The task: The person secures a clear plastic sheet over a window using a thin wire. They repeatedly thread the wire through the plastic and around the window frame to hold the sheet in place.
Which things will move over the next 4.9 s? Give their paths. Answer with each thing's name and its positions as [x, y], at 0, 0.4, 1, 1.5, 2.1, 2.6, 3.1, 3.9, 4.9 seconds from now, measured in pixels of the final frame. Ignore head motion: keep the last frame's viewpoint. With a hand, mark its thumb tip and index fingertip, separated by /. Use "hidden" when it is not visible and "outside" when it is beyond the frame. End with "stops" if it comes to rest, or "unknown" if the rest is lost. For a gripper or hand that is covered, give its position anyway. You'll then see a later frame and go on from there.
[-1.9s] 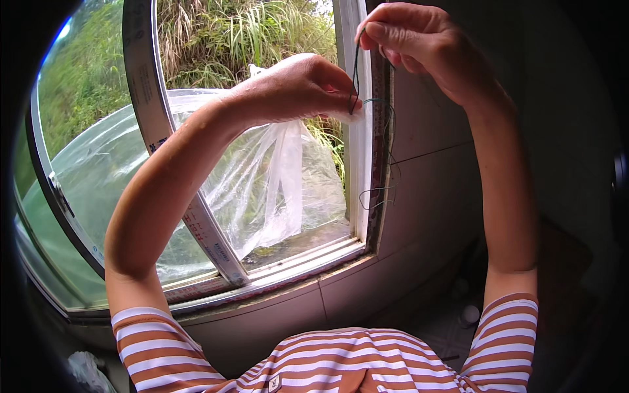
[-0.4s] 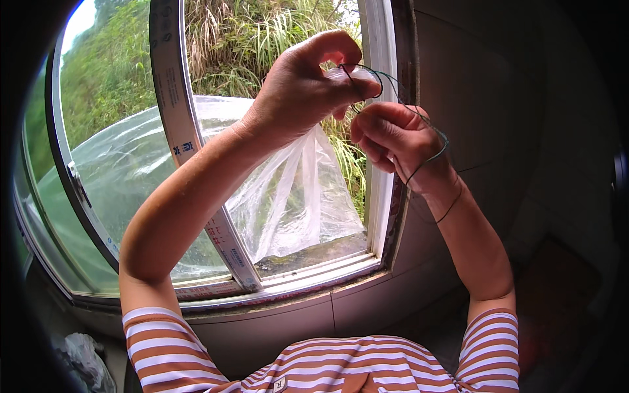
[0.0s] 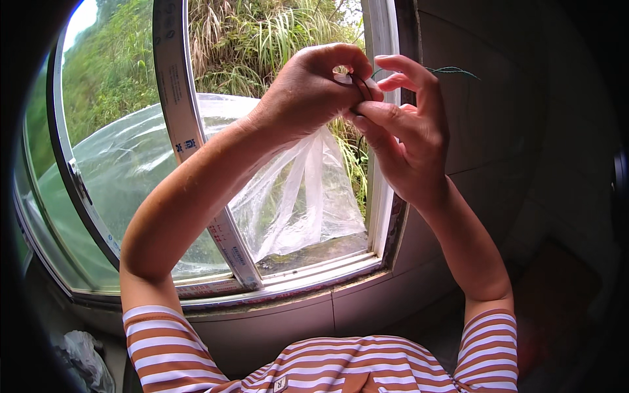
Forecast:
clear plastic sheet: [290, 187] [287, 183] [284, 185] [293, 190] [301, 185] [287, 187] [285, 188] [279, 186] [272, 193]
thin green wire: [366, 86] [366, 86] [369, 94] [363, 94] [390, 103] [389, 76] [375, 68] [396, 83] [416, 78]
left hand: [371, 96]/[371, 82] [359, 96]/[372, 83] [368, 93]/[375, 82] [373, 100]/[374, 78] [356, 99]/[364, 74] [371, 103]/[376, 87] [368, 98]/[372, 96] [380, 85]/[391, 84] [396, 87]/[392, 84]
right hand: [353, 123]/[361, 112] [366, 97]/[371, 89] [408, 71]/[393, 72] [373, 87]/[364, 82] [403, 31]/[401, 37] [442, 15]/[442, 16] [390, 61]/[378, 96] [460, 31]/[453, 59] [426, 19]/[456, 45]

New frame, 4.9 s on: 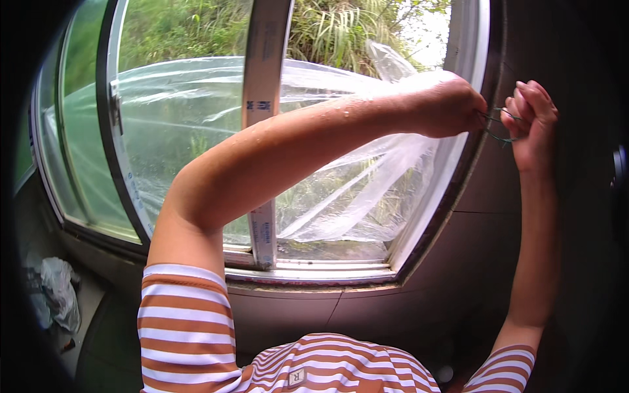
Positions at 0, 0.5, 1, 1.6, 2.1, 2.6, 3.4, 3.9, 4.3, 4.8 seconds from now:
clear plastic sheet: [339, 182] [365, 154] [384, 137] [339, 64] [335, 62] [387, 125] [372, 112] [360, 119] [354, 119] [363, 111]
thin green wire: [497, 126] [473, 57] [462, 46] [492, 18] [458, 32] [466, 52] [464, 55] [463, 60] [449, 60] [453, 52]
left hand: [480, 127]/[475, 123] [463, 86]/[451, 80] [459, 42]/[450, 37] [449, 34]/[450, 30] [459, 43]/[451, 38] [465, 47]/[452, 38] [452, 41]/[447, 39] [447, 39]/[444, 38] [444, 36]/[444, 36] [438, 35]/[441, 37]
right hand: [520, 81]/[536, 111] [480, 70]/[477, 65] [465, 43]/[469, 39] [458, 29]/[459, 24] [463, 44]/[462, 42] [448, 81]/[459, 55] [441, 88]/[453, 68] [441, 87]/[440, 80] [439, 92]/[439, 84] [441, 95]/[444, 80]

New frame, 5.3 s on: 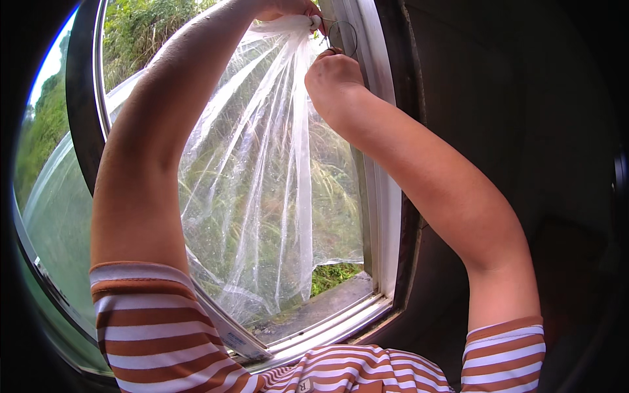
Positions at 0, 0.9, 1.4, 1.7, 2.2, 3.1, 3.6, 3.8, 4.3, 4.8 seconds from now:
clear plastic sheet: [246, 152] [248, 145] [248, 144] [237, 143] [236, 148] [238, 143] [246, 142] [238, 145] [243, 143] [239, 146]
left hand: [305, 25]/[316, 32] [314, 28]/[322, 35] outside/[307, 7] [307, 8]/[291, 12] [307, 25]/[321, 6] [300, 8]/[309, 6] [307, 25]/[314, 30] [311, 26]/[320, 34] [312, 34]/[316, 41] [304, 20]/[314, 22]
right hand: [329, 97]/[326, 76] [332, 92]/[331, 56] [335, 98]/[330, 72] [338, 100]/[332, 89] [332, 96]/[326, 89] [329, 91]/[324, 75] [334, 94]/[327, 82] [329, 93]/[323, 83] [331, 91]/[325, 82] [332, 92]/[324, 44]

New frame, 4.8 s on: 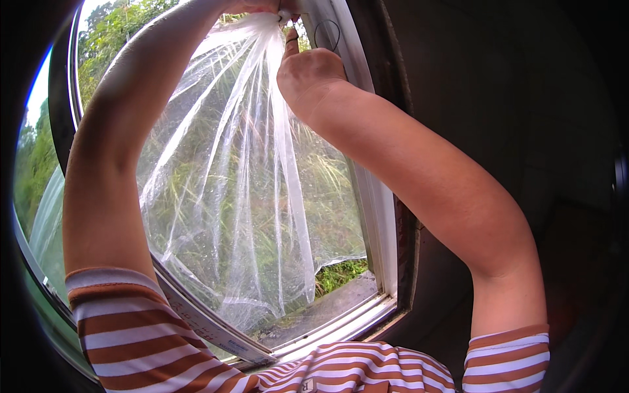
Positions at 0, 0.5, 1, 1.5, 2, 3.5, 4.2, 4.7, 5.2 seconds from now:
thin green wire: [316, 29] [291, 29] [292, 28] [299, 27] [298, 22] [303, 17] [313, 30] [311, 23] [320, 18]
left hand: [275, 18]/[287, 18] [284, 8]/[288, 10] [290, 4]/[290, 8] [300, 5]/[296, 6] outside [318, 42]/[323, 47] [333, 66]/[333, 72] [316, 46]/[316, 35] [329, 27]/[332, 25]
right hand: [310, 89]/[296, 40] [308, 85]/[302, 51] [304, 77]/[302, 52] [301, 76]/[298, 51] [299, 84]/[295, 70] outside [304, 8]/[304, 7] [294, 8]/[302, 5] [297, 7]/[303, 6]

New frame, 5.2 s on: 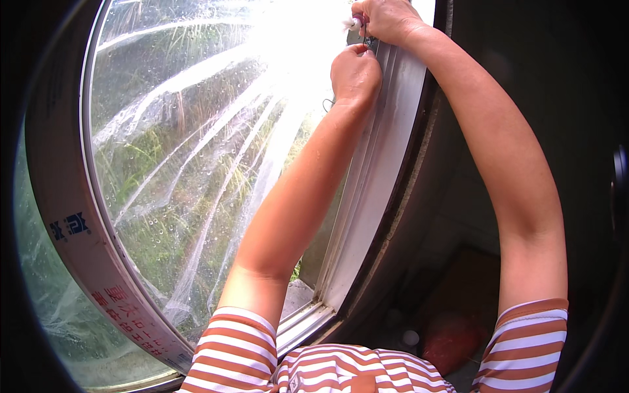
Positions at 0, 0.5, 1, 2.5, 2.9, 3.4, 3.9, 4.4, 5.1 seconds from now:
thin green wire: [367, 41] [368, 39] [366, 39] [365, 27] [367, 28] [370, 35] [370, 39] [370, 38] [383, 62]
left hand: [369, 52]/[367, 51] [373, 47]/[369, 53] [365, 51]/[363, 57] [371, 26]/[372, 25] [377, 29]/[374, 28] [366, 29]/[369, 29] [361, 35]/[365, 37] [370, 43]/[365, 43] [361, 45]/[360, 45]
right hand: [359, 22]/[362, 24] [358, 23]/[362, 23] [363, 23]/[361, 22] [372, 25]/[369, 21] [372, 20]/[376, 14] [383, 31]/[387, 29] [389, 61]/[388, 59] [385, 76]/[390, 81] [389, 5]/[386, 5]

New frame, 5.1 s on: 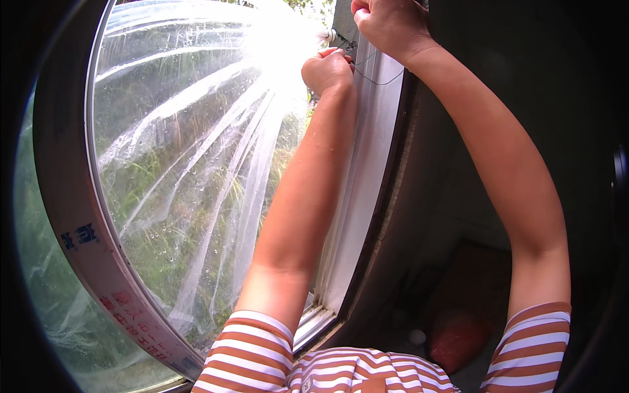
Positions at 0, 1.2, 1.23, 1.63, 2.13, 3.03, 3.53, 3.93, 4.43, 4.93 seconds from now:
clear plastic sheet: [206, 123] [209, 130] [209, 129] [211, 120] [192, 110] [193, 142] [196, 152] [198, 161] [198, 157] [191, 152]
thin green wire: [364, 67] [381, 77] [382, 76] [353, 26] [352, 92] [355, 37] [360, 40] [357, 102] [355, 101] [359, 85]
left hand: [343, 51]/[341, 52] [352, 28]/[350, 28] [352, 28]/[349, 29] [360, 41]/[356, 45] outside [337, 33]/[335, 30] [341, 45]/[348, 43] [347, 54]/[344, 57] [341, 57]/[342, 58] [362, 38]/[360, 38]
right hand: [364, 10]/[362, 10] [341, 24]/[333, 23] [341, 23]/[333, 23] [352, 17]/[348, 13] [345, 12]/[349, 12] [351, 6]/[350, 6] [368, 2]/outside [359, 24]/[359, 21] [360, 31]/[359, 25] outside

